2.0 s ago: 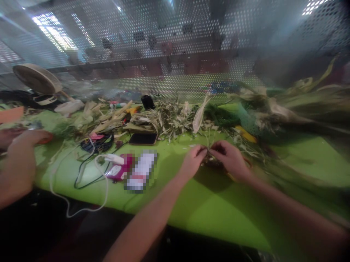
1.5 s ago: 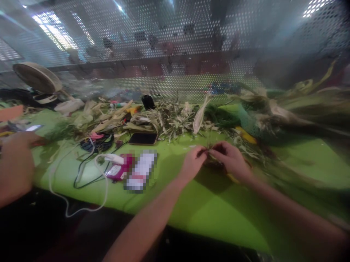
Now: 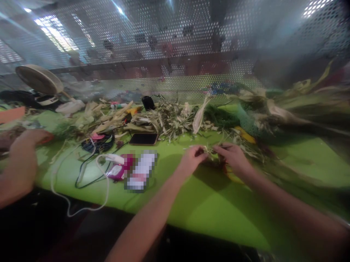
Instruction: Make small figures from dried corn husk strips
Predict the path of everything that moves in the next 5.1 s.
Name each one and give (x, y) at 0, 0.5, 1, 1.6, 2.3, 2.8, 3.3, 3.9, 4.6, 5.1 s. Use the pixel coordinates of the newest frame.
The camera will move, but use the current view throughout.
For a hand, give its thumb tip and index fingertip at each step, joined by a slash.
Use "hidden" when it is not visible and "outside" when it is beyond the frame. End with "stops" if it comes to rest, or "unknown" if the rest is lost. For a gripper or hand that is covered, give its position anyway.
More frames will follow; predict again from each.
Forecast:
small corn husk figure: (208, 151) (202, 148) (205, 150) (206, 148) (208, 149) (209, 150) (209, 149) (206, 150) (189, 140) (183, 136)
left hand: (209, 154)/(208, 152) (202, 149)/(201, 148) (206, 154)/(204, 153) (207, 150)/(204, 151) (208, 151)/(206, 153) (210, 153)/(206, 153) (210, 152)/(206, 152) (207, 151)/(203, 154) (189, 139)/(188, 140) (183, 135)/(182, 139)
right hand: (212, 147)/(217, 154) (221, 138)/(222, 136) (209, 152)/(210, 152) (211, 149)/(212, 148) (214, 148)/(215, 149) (215, 147)/(216, 151) (217, 148)/(217, 150) (214, 151)/(210, 151) (227, 163)/(220, 159) unknown

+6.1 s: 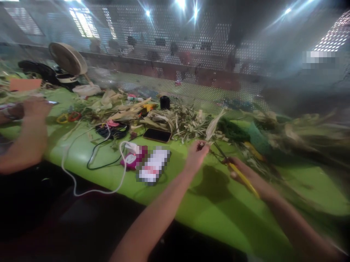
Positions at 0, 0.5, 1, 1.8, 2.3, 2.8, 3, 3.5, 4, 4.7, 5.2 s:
small corn husk figure: (208, 145) (211, 147) (212, 148) (216, 150) (217, 154) (219, 151) (219, 152) (219, 151) (218, 154) (220, 153) (222, 152)
scissors with yellow and red handles: (230, 164) (229, 164) (229, 165) (233, 165) (237, 171) stops
left hand: (209, 145)/(208, 148) (213, 149)/(211, 152) (214, 149)/(211, 153) (217, 150)/(216, 149) (219, 151)/(215, 152) (219, 154)/(216, 156) (219, 156)/(216, 157) (219, 153)/(216, 153) (216, 153)/(216, 153) (221, 160)/(217, 159) (220, 154)/(219, 157)
right hand: (228, 172)/(222, 162) (226, 172)/(220, 162) (226, 170)/(223, 168) (237, 161)/(232, 158) (218, 155)/(220, 157) (223, 153)/(223, 153) (220, 155)/(222, 156) (220, 154)/(222, 157) (219, 155)/(220, 156) (222, 152)/(223, 153) (225, 151)/(226, 153)

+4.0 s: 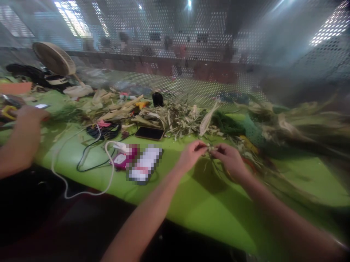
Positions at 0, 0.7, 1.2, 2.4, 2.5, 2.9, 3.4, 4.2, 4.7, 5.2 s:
left hand: (208, 149)/(208, 149) (213, 155)/(210, 154) (212, 149)/(212, 153) (209, 150)/(206, 148) (209, 150)/(206, 149) (207, 148)/(203, 150) (204, 144)/(204, 149) (206, 146)/(205, 150) (208, 148)/(205, 150) (208, 150)/(204, 151)
right hand: (210, 151)/(212, 151) (213, 148)/(215, 148) (216, 146)/(218, 148) (209, 152)/(210, 150) (210, 153)/(209, 151) (209, 154)/(208, 152) (210, 152)/(211, 151) (211, 151)/(211, 150) (210, 152)/(210, 151) (208, 153)/(207, 153)

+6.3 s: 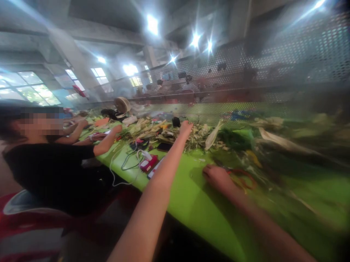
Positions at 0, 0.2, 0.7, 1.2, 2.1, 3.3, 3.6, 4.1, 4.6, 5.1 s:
long pale corn husk: (212, 136) (212, 136) (208, 133) (219, 141) (230, 146) (226, 146) (230, 146) (224, 151) stops
left hand: (195, 124)/(193, 124) (210, 135)/(206, 135) (207, 143)/(208, 141) (218, 156)/(216, 153) (215, 160)/(217, 159) (211, 159)/(216, 156) (212, 161)/(219, 158) (211, 159)/(214, 157) (210, 158)/(212, 154) (213, 157)/(213, 151)
right hand: (205, 173)/(206, 176) (205, 173)/(206, 176) (208, 174)/(207, 176) (227, 149)/(228, 147) (234, 147)/(240, 148) (235, 146)/(241, 144) (238, 145)/(244, 145) (239, 145)/(243, 145) (230, 146)/(234, 146) (223, 152)/(226, 149)

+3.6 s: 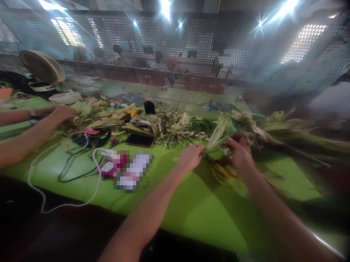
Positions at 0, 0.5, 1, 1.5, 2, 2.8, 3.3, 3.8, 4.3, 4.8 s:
scissors with yellow and red handles: (216, 165) (216, 165) (216, 165) (216, 165) (216, 165) (216, 165) (216, 165) (226, 163) (239, 159) (232, 167)
long pale corn husk: (217, 138) (211, 143) (209, 143) (212, 143) (216, 142) (219, 141) (220, 151) (191, 142) (192, 150) (199, 159)
left hand: (200, 154)/(205, 151) (198, 152)/(199, 149) (196, 151)/(198, 147) (200, 150)/(199, 143) (205, 152)/(206, 146) (199, 138)/(202, 145) (213, 157)/(225, 146) (199, 135)/(201, 133) (206, 140)/(207, 145) (219, 150)/(215, 157)
right hand: (228, 138)/(231, 137) (229, 137)/(231, 138) (223, 140)/(224, 139) (215, 145)/(216, 142) (212, 147)/(215, 142) (215, 144)/(214, 144) (220, 141)/(218, 141) unknown

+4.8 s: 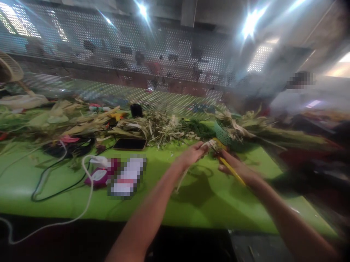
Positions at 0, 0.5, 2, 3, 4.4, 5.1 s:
scissors with yellow and red handles: (221, 159) (222, 162) (239, 168) (238, 164) stops
long pale corn husk: (194, 156) (195, 158) (188, 156) (198, 162) (204, 159) (204, 157)
left hand: (210, 146)/(207, 152) (212, 148)/(207, 156) (201, 146)/(200, 147) (202, 146)/(200, 152) (201, 148)/(198, 151) (206, 154)/(204, 153)
right hand: (217, 167)/(213, 157) (216, 165)/(217, 164) (234, 173)/(235, 171) (205, 150)/(206, 145) (206, 155)/(203, 143) (210, 149)/(206, 146)

